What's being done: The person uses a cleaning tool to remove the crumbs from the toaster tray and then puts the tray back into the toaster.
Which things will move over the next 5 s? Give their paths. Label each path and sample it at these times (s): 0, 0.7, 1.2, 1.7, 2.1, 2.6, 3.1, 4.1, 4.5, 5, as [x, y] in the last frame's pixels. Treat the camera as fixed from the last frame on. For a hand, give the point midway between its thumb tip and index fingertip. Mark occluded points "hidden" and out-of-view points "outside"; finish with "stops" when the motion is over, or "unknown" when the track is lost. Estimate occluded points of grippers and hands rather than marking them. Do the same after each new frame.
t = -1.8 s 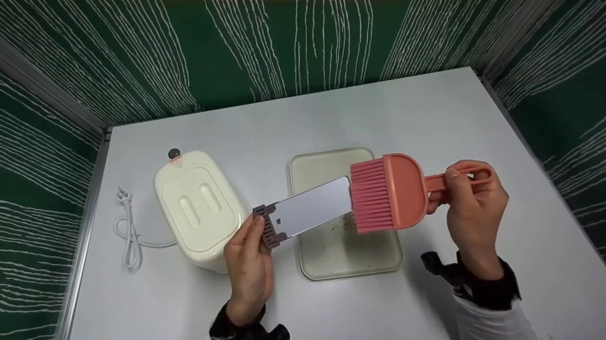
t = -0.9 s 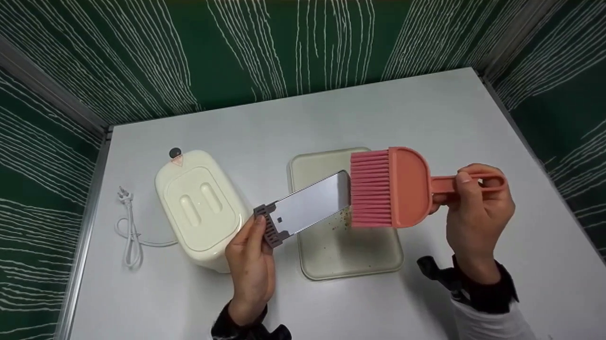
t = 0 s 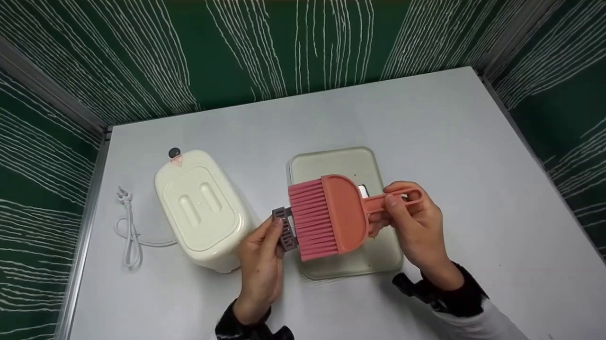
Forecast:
metal crumb tray with gray grip: [288, 229] [296, 222] [304, 216] [307, 212] [307, 211] [305, 210] [302, 208] [302, 204] [308, 211] [292, 223]
pink hand brush: [345, 212] [352, 207] [363, 200] [372, 194] [382, 190] [394, 185] [399, 185] [410, 183] [373, 195] [350, 209]
left hand: [296, 213] [290, 213] [285, 213] [281, 211] [279, 210] [277, 209] [272, 208] [273, 209] [285, 210] [290, 212]
right hand: [397, 194] [404, 189] [414, 182] [426, 176] [436, 172] [448, 170] [454, 168] [470, 169] [431, 179] [404, 192]

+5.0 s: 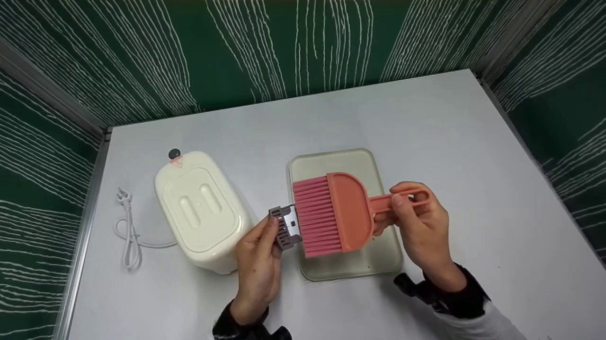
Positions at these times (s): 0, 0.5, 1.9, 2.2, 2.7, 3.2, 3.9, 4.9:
metal crumb tray with gray grip: [292, 224] [292, 227] [309, 214] [307, 214] [305, 215] [303, 214] [302, 213] [310, 212]
pink hand brush: [349, 211] [347, 215] [385, 194] [389, 192] [394, 191] [395, 190] [396, 188] [409, 169]
left hand: [290, 213] [293, 215] [282, 212] [279, 212] [277, 212] [276, 213] [273, 212] [279, 214]
right hand: [403, 193] [400, 196] [437, 175] [443, 172] [445, 170] [442, 171] [441, 169] [458, 167]

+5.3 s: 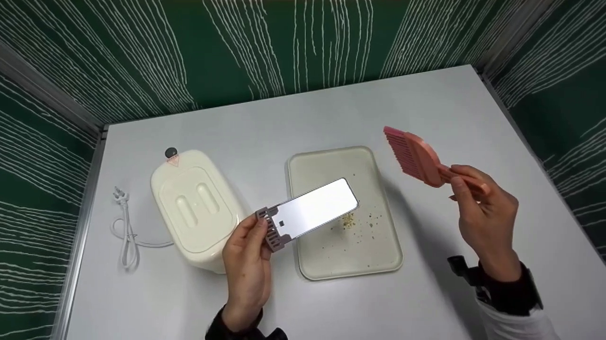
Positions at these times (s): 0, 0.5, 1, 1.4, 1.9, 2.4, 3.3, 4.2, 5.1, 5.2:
metal crumb tray with gray grip: [309, 212] [312, 213] [313, 213] [314, 213] [312, 215] [310, 213] [321, 206] [311, 211] [324, 215] [321, 218]
pink hand brush: [426, 162] [439, 163] [446, 174] [448, 181] [446, 186] stops
left hand: [280, 214] [280, 215] [281, 215] [282, 216] [282, 217] [282, 222] [302, 233] [327, 244] [290, 251] [274, 253]
right hand: [464, 171] [466, 180] [468, 190] [471, 199] [462, 211] [467, 217] [392, 218] [344, 249] [351, 249] [350, 251]

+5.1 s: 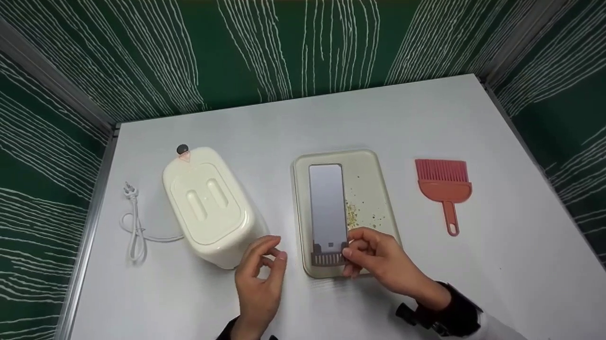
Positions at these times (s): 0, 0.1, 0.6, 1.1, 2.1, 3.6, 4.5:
metal crumb tray with gray grip: [329, 212] [326, 216] [311, 238] [299, 260] [286, 289] [267, 290] [257, 279]
left hand: [296, 246] [280, 247] [225, 237] [211, 225] stops
right hand: [355, 247] [354, 249] [343, 266] [333, 284] [322, 308] [303, 312] [292, 301]

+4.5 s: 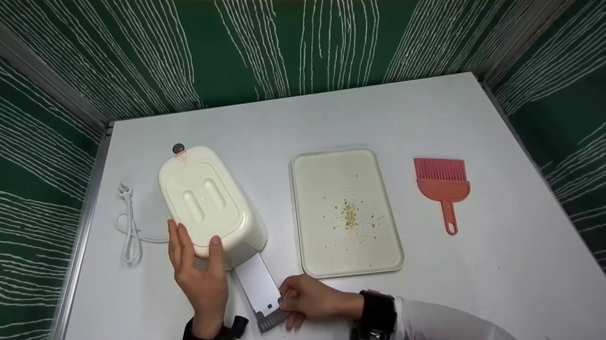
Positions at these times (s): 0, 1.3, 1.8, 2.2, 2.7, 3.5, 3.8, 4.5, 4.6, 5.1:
metal crumb tray with gray grip: [256, 280] [251, 272] [250, 268] [251, 268] [250, 266] [250, 269] [249, 267] stops
right hand: [291, 302] [283, 284] [280, 278] [278, 274] [278, 277] [273, 270] [273, 266] [272, 263] [272, 261] [272, 258]

